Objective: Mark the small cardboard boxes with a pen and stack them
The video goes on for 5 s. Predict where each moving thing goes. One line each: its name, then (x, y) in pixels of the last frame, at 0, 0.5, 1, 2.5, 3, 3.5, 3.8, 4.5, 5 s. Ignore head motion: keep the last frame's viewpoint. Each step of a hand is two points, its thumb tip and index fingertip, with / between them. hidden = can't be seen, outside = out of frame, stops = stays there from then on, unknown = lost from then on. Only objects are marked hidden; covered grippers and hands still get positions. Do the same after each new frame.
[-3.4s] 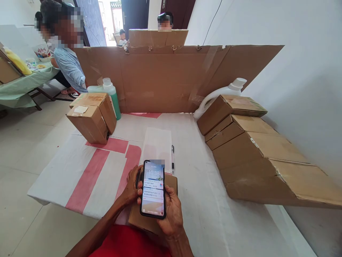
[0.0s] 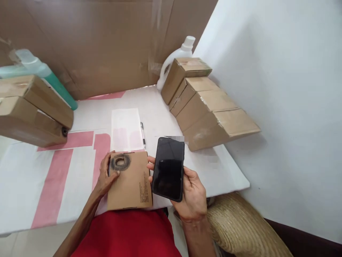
black smartphone: (168, 168) (175, 166) (171, 164) hidden (171, 164) stops
flat cardboard box with printed text: (129, 180) (129, 180) (129, 180) (30, 161) (21, 154) stops
taped small cardboard box: (222, 128) (222, 128) (222, 128) (222, 128) (222, 128) (222, 128) (222, 128) (136, 135) (107, 142)
left hand: (120, 170)/(113, 153) (119, 170)/(113, 153) (109, 173)/(106, 159) (10, 177)/(25, 167) unknown
right hand: (181, 163)/(161, 155) (184, 156)/(167, 158) (172, 159)/(173, 161) (57, 164)/(52, 144) (52, 163)/(51, 142) (270, 154)/(273, 147) (250, 148)/(230, 136) (157, 151)/(149, 137) (125, 153)/(121, 148)

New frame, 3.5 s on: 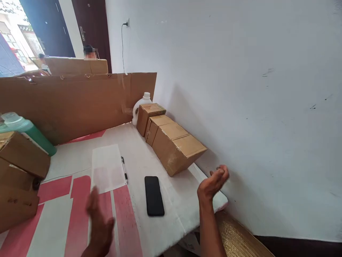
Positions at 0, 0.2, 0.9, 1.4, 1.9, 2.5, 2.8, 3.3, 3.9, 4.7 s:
taped small cardboard box: (183, 155) (183, 155) (112, 172) (86, 184) (85, 192) (97, 184) (109, 189) (92, 171) (97, 223) (99, 226)
left hand: (122, 209)/(108, 184) (160, 169)/(149, 155) (87, 212)/(89, 185) (59, 205)/(67, 190) (66, 212)/(61, 196) (72, 190)/(80, 175) (83, 189)/(89, 185) (62, 159)/(81, 157) (80, 203)/(83, 201) (106, 182)/(100, 186)
right hand: (215, 169)/(218, 163) (205, 166)/(193, 159) (132, 184)/(126, 171) (104, 193)/(101, 188) (106, 189)/(108, 197) (123, 179)/(109, 187) (134, 171)/(121, 181) (110, 171)/(110, 157) (111, 186)/(100, 195) (122, 169)/(127, 175)

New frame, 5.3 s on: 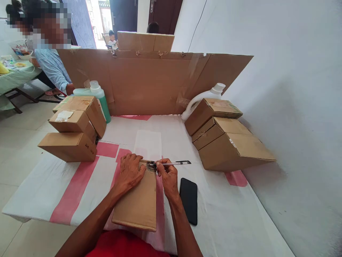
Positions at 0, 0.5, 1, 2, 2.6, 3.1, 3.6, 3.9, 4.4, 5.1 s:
black smartphone: (189, 201) (189, 201) (188, 195) (176, 188) (152, 178) (152, 180) (152, 179) (152, 181) (153, 182) (185, 189)
taped small cardboard box: (137, 196) (136, 195) (135, 195) (136, 196) (134, 206) (134, 205) (134, 206) (134, 206) (135, 207) (138, 197)
left hand: (141, 165)/(143, 160) (142, 164)/(144, 159) (141, 163)/(142, 158) (144, 160)/(144, 154) (148, 166)/(147, 157) (148, 167)/(148, 158) (143, 162)/(147, 157) (143, 163)/(148, 158) (144, 163)/(149, 159) (142, 161)/(145, 159)
right hand: (157, 162)/(157, 166) (168, 163)/(171, 167) (177, 181)/(184, 181) (171, 190)/(169, 176) (161, 173)/(151, 170) (160, 177)/(153, 173) (160, 176)/(149, 172) (161, 178)/(151, 174) (162, 178)/(152, 174) (196, 185)/(178, 178)

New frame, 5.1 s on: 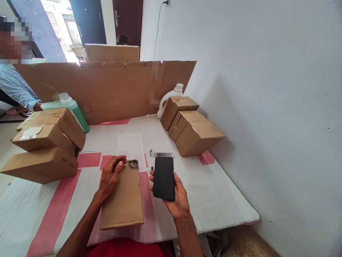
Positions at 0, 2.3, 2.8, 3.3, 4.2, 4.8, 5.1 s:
black smartphone: (164, 177) (174, 181) stops
taped small cardboard box: (123, 196) (25, 196) (27, 190) stops
small cardboard box with torn corner hole: (198, 138) (198, 138) (198, 138) (202, 140) (117, 170) (120, 167) (122, 160)
right hand: (171, 172)/(157, 170) (63, 210)/(60, 184) (235, 155)/(237, 151) (220, 151)/(210, 145) (133, 191)/(135, 174) (137, 185)/(139, 173) (137, 174)/(134, 173)

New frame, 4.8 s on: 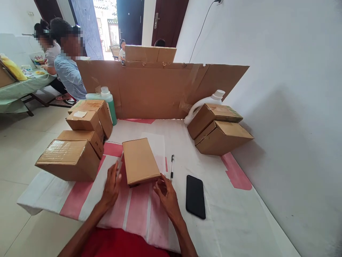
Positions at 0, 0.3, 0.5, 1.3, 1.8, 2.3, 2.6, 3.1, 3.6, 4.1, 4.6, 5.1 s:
black smartphone: (196, 196) (196, 196) (196, 196) (196, 196) (196, 196) (196, 196) (196, 196) (196, 196) (196, 196) (196, 196) (196, 196) (195, 186)
small cardboard box with torn corner hole: (141, 162) (143, 156) (146, 148) (162, 150) (154, 183) (161, 192) (157, 192) (155, 192) (158, 191) (157, 192) (153, 188) (151, 190)
clear pen with black grip: (172, 167) (172, 167) (172, 167) (172, 167) (172, 167) (172, 167) (172, 167) (174, 163) (214, 178) (189, 181) (196, 150) (175, 169)
left hand: (120, 173)/(118, 160) (129, 152)/(129, 140) (129, 151)/(127, 138) (152, 165)/(151, 145) (143, 177)/(142, 157) (153, 176)/(154, 159) (151, 177)/(153, 160) (148, 175)/(150, 161) (156, 183)/(152, 163) (154, 185)/(152, 161) (155, 182)/(149, 160) (156, 181)/(149, 160)
right hand: (155, 183)/(159, 173) (158, 174)/(153, 171) (158, 169)/(152, 170) (167, 168)/(163, 166) (163, 198)/(165, 203) (172, 179)/(184, 164) (162, 177)/(174, 162) (172, 173)/(175, 177) (186, 168)/(184, 168) (161, 176)/(161, 180) (185, 153)/(188, 162) (186, 186)/(193, 186)

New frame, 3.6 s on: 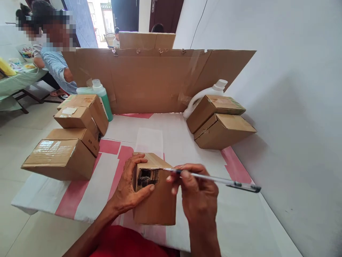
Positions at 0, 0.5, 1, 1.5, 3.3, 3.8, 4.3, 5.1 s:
black smartphone: (195, 193) (195, 193) (195, 193) (194, 182) (142, 207) (148, 204) (169, 206) (195, 185)
small cardboard box with torn corner hole: (155, 189) (153, 190) (153, 187) (153, 190) hidden hidden (141, 178) (152, 184)
clear pen with black grip: (214, 179) (184, 184) (195, 147) (172, 166) stops
right hand: (183, 169)/(181, 168) (155, 178)/(154, 183) (183, 150)/(186, 160) (184, 182)/(191, 181) (157, 190)/(136, 199) (162, 192)/(142, 194) (184, 195)/(158, 191) (201, 180)/(198, 184)

